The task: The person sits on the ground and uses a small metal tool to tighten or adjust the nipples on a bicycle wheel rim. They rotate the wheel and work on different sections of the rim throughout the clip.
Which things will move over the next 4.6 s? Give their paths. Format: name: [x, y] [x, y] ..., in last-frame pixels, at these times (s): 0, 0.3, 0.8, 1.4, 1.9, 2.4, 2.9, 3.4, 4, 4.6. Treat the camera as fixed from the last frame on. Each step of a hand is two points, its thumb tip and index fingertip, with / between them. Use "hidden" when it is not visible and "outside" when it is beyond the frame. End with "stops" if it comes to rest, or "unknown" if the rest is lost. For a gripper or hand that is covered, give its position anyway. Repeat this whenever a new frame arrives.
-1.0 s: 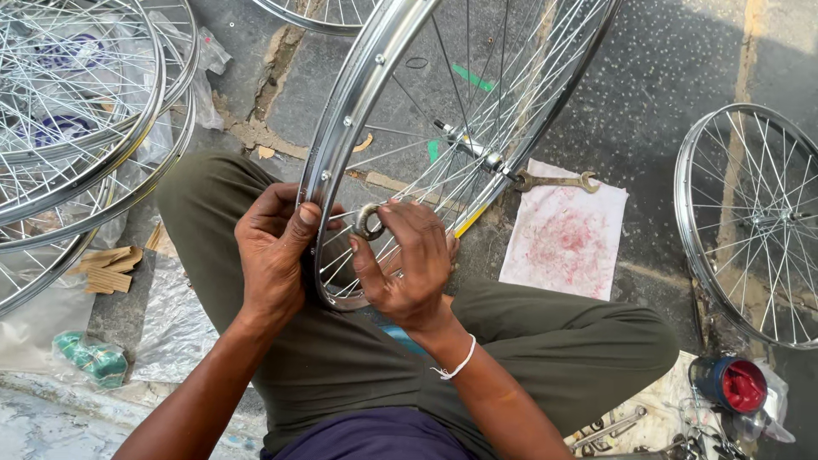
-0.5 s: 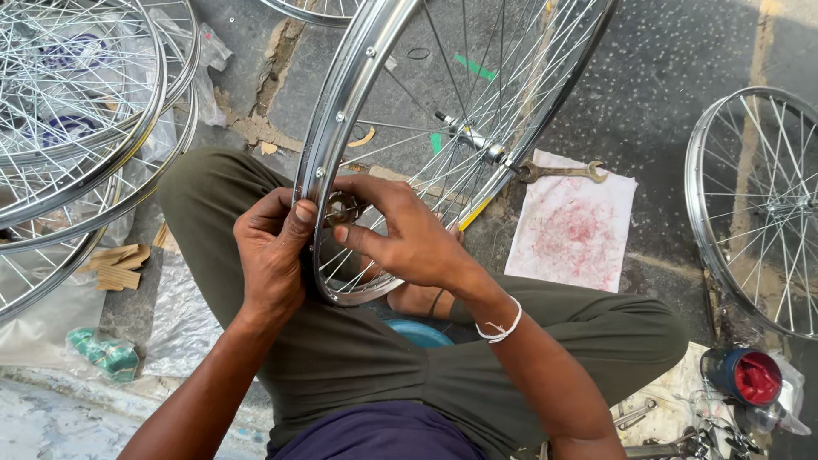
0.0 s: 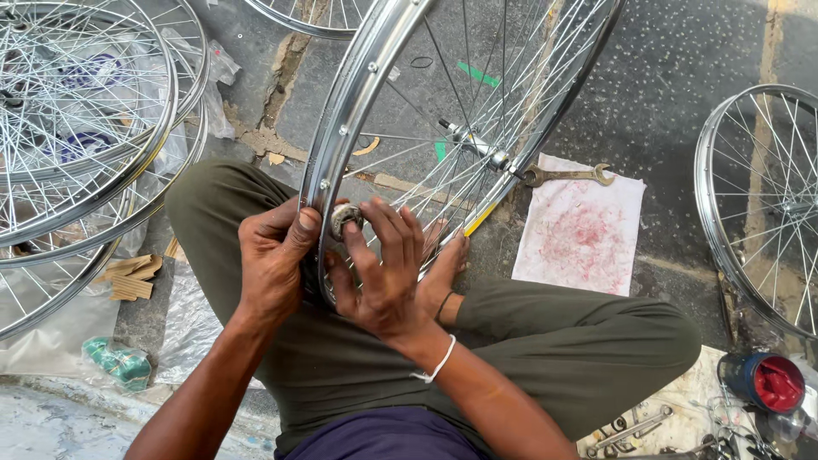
small round metal spoke wrench: [346, 221] [371, 161] [346, 175] [342, 173] [335, 172] [350, 185] [342, 178] [342, 177] [345, 174] [350, 186]
left hand: [314, 213]/[336, 200] [306, 155]/[315, 173] [306, 159]/[313, 150] [306, 159]/[313, 154] [300, 169]/[315, 161] [313, 172]/[323, 163] [308, 178]/[326, 168] [310, 173]/[326, 170] [309, 164]/[317, 166] [323, 186]/[333, 182]
right hand: [336, 241]/[350, 220] [359, 182]/[379, 148] [336, 189]/[341, 130] [335, 191]/[345, 134] [324, 190]/[339, 155] [342, 193]/[357, 165] [335, 200]/[350, 176] [339, 200]/[356, 181] [339, 186]/[354, 160] [338, 206]/[347, 182]

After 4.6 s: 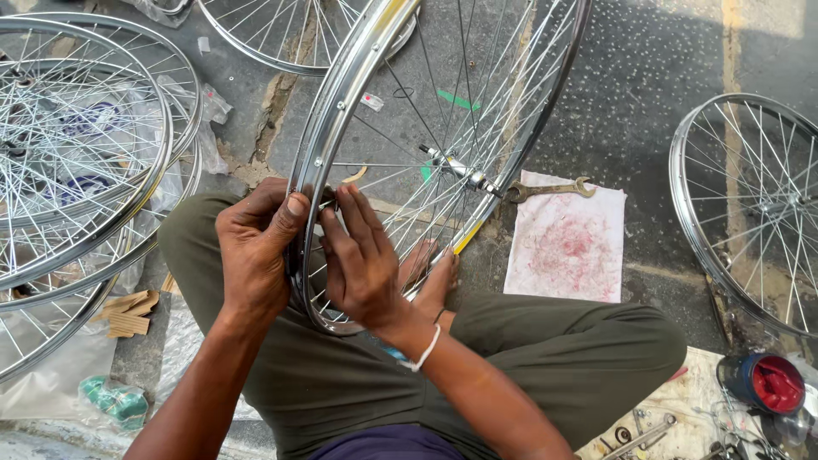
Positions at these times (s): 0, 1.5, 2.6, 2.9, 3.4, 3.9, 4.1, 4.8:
chrome spoked bicycle wheel with yellow label: [449, 149] [408, 124] [430, 129] [436, 129] [432, 135] [433, 136] [443, 130] [446, 142]
small round metal spoke wrench: [327, 198] [302, 206] [320, 206] [324, 205] [313, 208] [354, 190] [343, 189] [326, 207]
left hand: [302, 199]/[313, 195] [270, 188]/[282, 185] [280, 194]/[292, 184] [285, 200]/[301, 191] [282, 200]/[300, 193] [289, 158]/[308, 194] [287, 187]/[307, 216] [294, 199]/[313, 192]
right hand: [318, 218]/[324, 194] [302, 229]/[304, 198] [315, 226]/[319, 183] [325, 212]/[327, 175] [312, 225]/[319, 202] [343, 208]/[359, 188] [337, 217]/[342, 178] [318, 214]/[336, 199]

